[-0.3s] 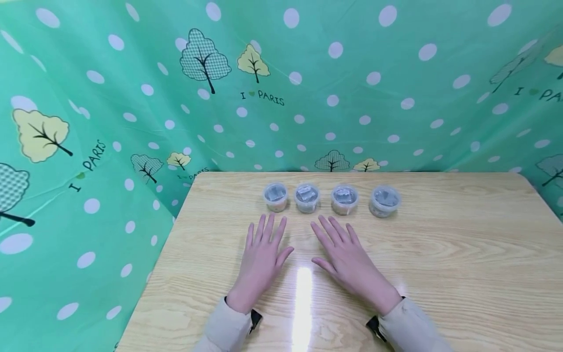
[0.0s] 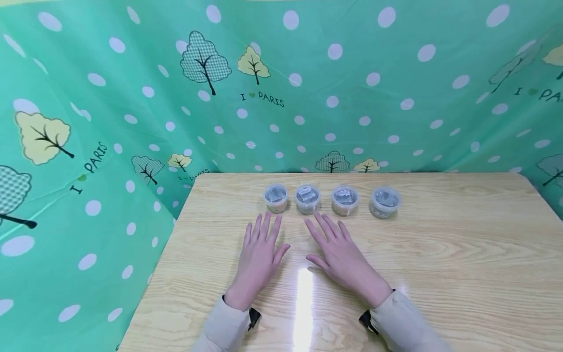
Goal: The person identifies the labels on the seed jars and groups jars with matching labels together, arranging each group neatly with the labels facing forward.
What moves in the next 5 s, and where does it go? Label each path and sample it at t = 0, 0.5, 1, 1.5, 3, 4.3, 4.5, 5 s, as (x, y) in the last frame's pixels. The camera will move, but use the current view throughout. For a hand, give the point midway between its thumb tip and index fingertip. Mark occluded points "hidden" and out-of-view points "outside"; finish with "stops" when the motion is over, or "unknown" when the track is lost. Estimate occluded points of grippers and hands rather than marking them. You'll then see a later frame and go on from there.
left hand: (281, 233) (276, 226) (273, 222) (272, 214) (267, 198) (268, 195) (267, 196) (271, 199)
right hand: (305, 240) (298, 230) (290, 222) (284, 216) (274, 201) (273, 197) (275, 195) (282, 195)

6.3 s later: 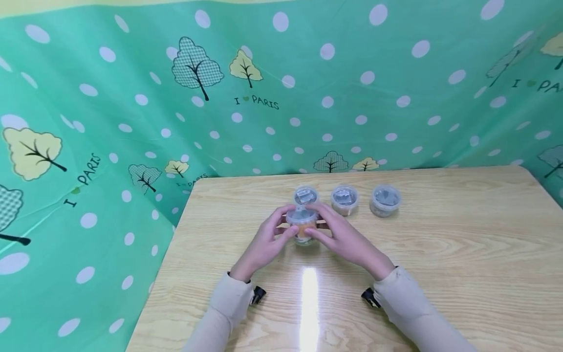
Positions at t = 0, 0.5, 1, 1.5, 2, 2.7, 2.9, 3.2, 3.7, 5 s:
seed jar with clear lid and orange label: (303, 224) (313, 223) (324, 224) (329, 226) (327, 225) (327, 222) (328, 222) (328, 223) (323, 225) (329, 224)
left hand: (293, 218) (303, 217) (313, 220) (321, 229) (321, 228) (317, 225) (315, 224) (317, 225) (315, 228) (320, 226)
right hand: (302, 219) (314, 221) (325, 221) (330, 226) (335, 222) (333, 219) (334, 218) (334, 219) (330, 220) (336, 215)

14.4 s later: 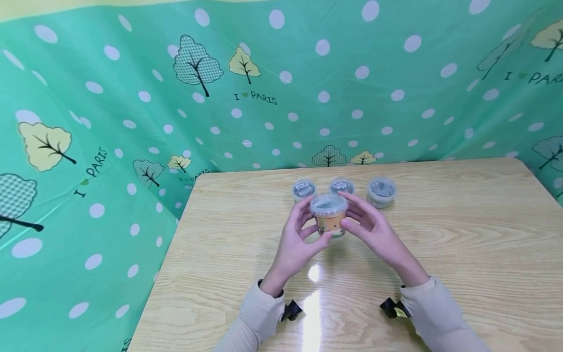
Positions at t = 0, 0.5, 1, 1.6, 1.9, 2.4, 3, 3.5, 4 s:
left hand: (321, 216) (319, 216) (318, 216) (318, 218) (317, 217) (318, 216) (318, 217) (313, 211) (306, 212)
right hand: (340, 208) (340, 207) (341, 208) (338, 208) (339, 208) (339, 209) (341, 207) (338, 209) (328, 212)

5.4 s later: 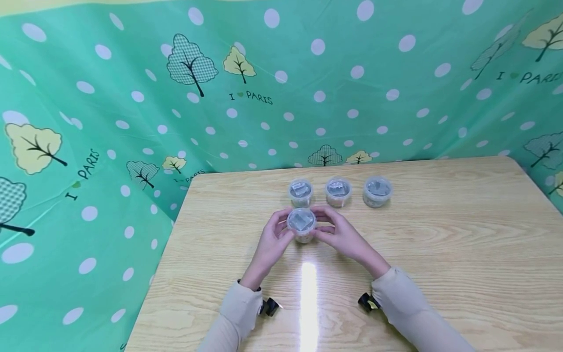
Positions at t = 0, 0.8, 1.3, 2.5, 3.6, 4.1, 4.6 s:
left hand: (291, 221) (292, 227) (289, 223) (283, 203) (286, 194) stops
right hand: (307, 223) (307, 228) (308, 225) (305, 200) (302, 194) stops

